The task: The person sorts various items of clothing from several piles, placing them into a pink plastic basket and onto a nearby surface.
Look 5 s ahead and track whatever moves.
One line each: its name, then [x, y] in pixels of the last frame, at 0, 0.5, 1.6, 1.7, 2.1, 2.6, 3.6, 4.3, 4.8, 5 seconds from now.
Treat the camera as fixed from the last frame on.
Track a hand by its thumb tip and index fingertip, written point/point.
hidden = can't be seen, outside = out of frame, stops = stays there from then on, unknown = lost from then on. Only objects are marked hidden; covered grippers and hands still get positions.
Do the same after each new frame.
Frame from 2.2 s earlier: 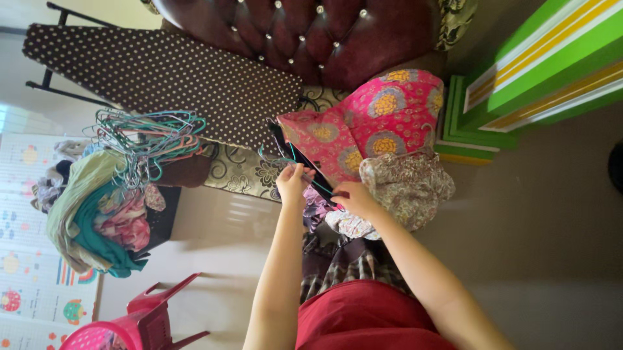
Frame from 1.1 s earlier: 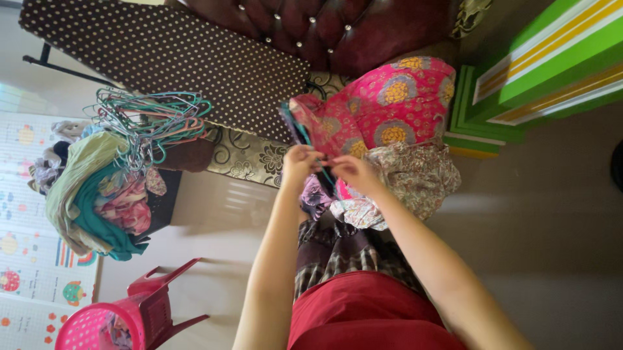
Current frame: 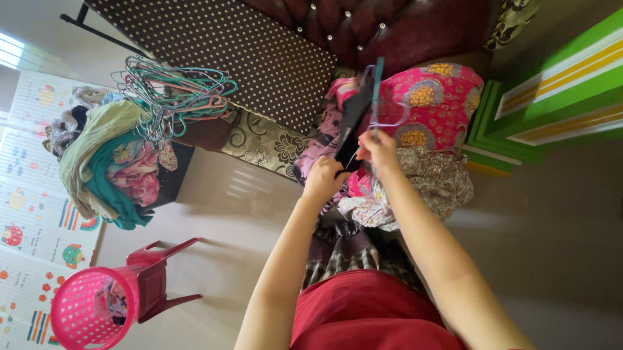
teal plastic hanger: [376, 112] [397, 117] [214, 158] [190, 155] [142, 123] [118, 59] [163, 96] hidden hidden hidden
lavender plastic hanger: [368, 122] [375, 129] [207, 155] [183, 152] [125, 139] hidden hidden hidden hidden hidden
black garment: [350, 136] [351, 143] [307, 142] stops
beige small-floral garment: [423, 187] [423, 187] [423, 187] [423, 187] [423, 187] [423, 187] [423, 187] [423, 187] [423, 187] [385, 182]
left hand: [350, 175]/[341, 172] [315, 182]/[316, 167] [213, 151]/[223, 144] [183, 151]/[195, 143] [127, 150]/[132, 142] [131, 142]/[138, 138] [161, 127]/[164, 125] [272, 131]/[274, 126] [370, 156]/[370, 136] [374, 160]/[373, 138]
right hand: [365, 136]/[364, 139] [384, 126]/[377, 131] [233, 193]/[235, 194] [218, 201]/[221, 196] [153, 149]/[158, 151] [143, 107]/[145, 107] [175, 113]/[173, 110] [313, 128]/[313, 124] [399, 190]/[402, 186] [414, 198]/[416, 194]

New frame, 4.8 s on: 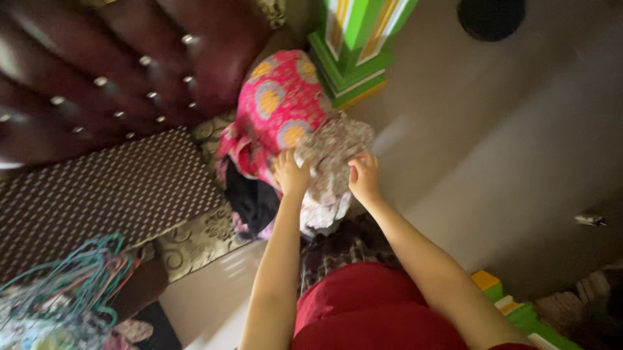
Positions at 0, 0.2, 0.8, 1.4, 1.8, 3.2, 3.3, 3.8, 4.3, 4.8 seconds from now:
beige small-floral garment: [331, 165] [340, 165] [335, 177] [231, 275] outside outside outside outside outside outside
pink plastic hanger: hidden hidden [344, 137] [212, 238] [137, 321] [71, 337] [85, 341] [94, 333] [98, 316] [93, 305]
left hand: [307, 163]/[291, 149] [313, 161]/[296, 146] [303, 170]/[300, 162] [182, 288]/[178, 282] outside outside outside outside outside outside
right hand: [353, 168]/[351, 164] [369, 163]/[367, 159] [346, 131]/[348, 132] [207, 240]/[222, 235] [132, 297]/[144, 305] [51, 349]/[73, 344] outside [50, 341]/[66, 336] [74, 302]/[83, 314] [103, 290]/[106, 305]

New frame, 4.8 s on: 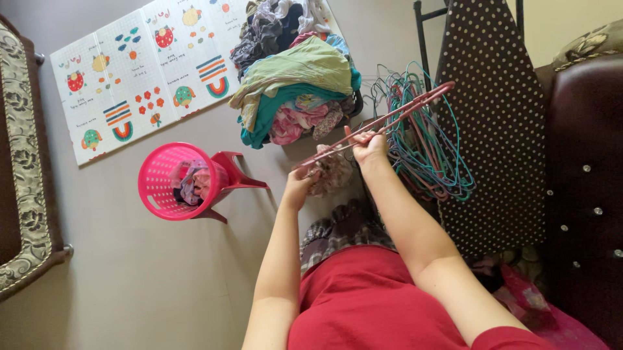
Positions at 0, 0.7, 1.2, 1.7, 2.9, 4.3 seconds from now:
beige small-floral garment: [329, 171] [310, 183] [311, 170] [292, 180] [243, 183] [258, 182]
pink plastic hanger: [378, 124] [402, 81] [432, 122] [422, 134] stops
left hand: [319, 173]/[319, 163] [288, 169]/[288, 171] [294, 158]/[292, 164] [282, 183]/[269, 170] [227, 160]/[234, 155] [260, 170]/[264, 170]
right hand: [384, 127]/[375, 137] [407, 102]/[407, 89] [404, 143]/[399, 131] [295, 172]/[292, 166] [247, 175]/[254, 166] [263, 184]/[265, 171]

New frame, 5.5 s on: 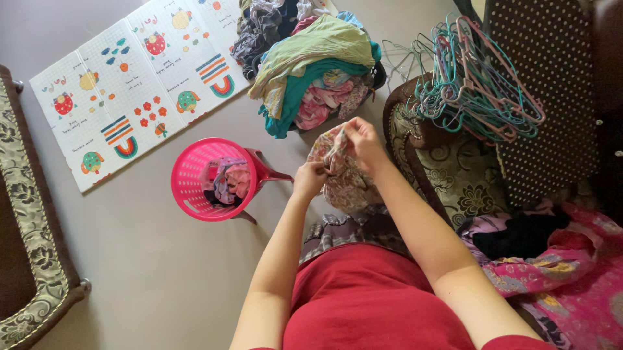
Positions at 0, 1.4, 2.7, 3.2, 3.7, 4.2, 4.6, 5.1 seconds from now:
beige small-floral garment: [343, 170] [327, 169] [337, 168] [341, 171] [343, 122] [344, 144] [339, 118] [329, 180]
left hand: [325, 172]/[325, 172] [312, 140]/[319, 144] [330, 153]/[322, 135] [326, 141]/[334, 131] [337, 168]/[332, 165] [348, 127]/[347, 122] [322, 170]/[322, 157] [301, 142]/[306, 145]
right hand: [346, 125]/[345, 130] [337, 173]/[338, 169] [355, 151]/[353, 152] [341, 169]/[344, 140] [369, 96]/[368, 78] [341, 145]/[343, 134] [371, 86]/[360, 73] [345, 173]/[344, 166]

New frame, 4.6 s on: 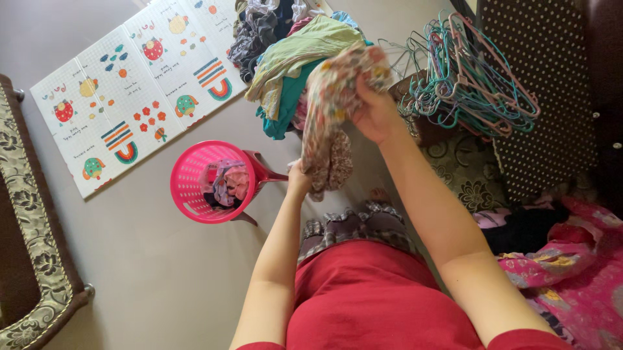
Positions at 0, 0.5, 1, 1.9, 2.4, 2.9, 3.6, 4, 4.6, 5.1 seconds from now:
beige small-floral garment: [331, 115] [326, 178] [338, 172] [343, 159] [330, 166] [332, 159] [356, 149] [353, 154] [339, 172] [334, 174]
left hand: [318, 168]/[317, 156] [295, 141]/[301, 144] [328, 169]/[317, 156] [338, 156]/[336, 132] [314, 130]/[322, 128] [310, 136]/[300, 138] [332, 152]/[332, 151] [332, 138]/[330, 143] [332, 141]/[337, 152] [330, 140]/[332, 155]
right hand: [359, 81]/[348, 69] [341, 170]/[339, 164] [340, 136]/[331, 140] [347, 121]/[340, 131] [334, 156]/[343, 143] [356, 134]/[347, 127] [375, 98]/[360, 117] [379, 117]/[376, 127] [346, 151]/[350, 145] [340, 151]/[338, 148]

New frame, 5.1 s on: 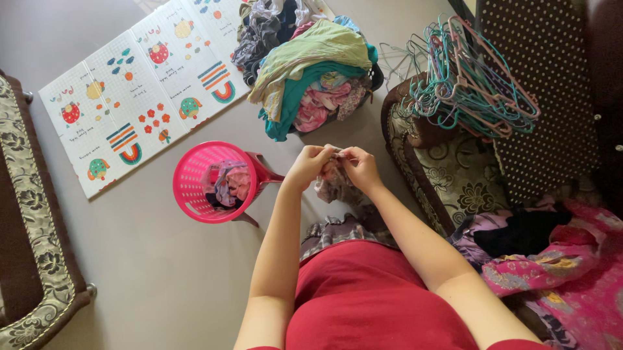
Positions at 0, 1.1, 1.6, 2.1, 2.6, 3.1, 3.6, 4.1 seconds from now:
beige small-floral garment: [335, 179] [349, 165] [340, 185] [329, 179] [329, 179] [306, 165] [315, 174] [294, 158]
left hand: [332, 147]/[334, 162] [338, 167]/[338, 162] [328, 132]/[327, 137] [330, 149]/[329, 152] [301, 192]/[302, 195] [293, 194]/[295, 195] [299, 196]/[301, 197] [291, 173]/[293, 164]
right hand: [341, 158]/[340, 155] [350, 140]/[343, 144] [347, 170]/[344, 162] [355, 163]/[355, 162] [345, 184]/[346, 184] [328, 185]/[328, 183] [322, 190]/[325, 188] [300, 151]/[304, 145]

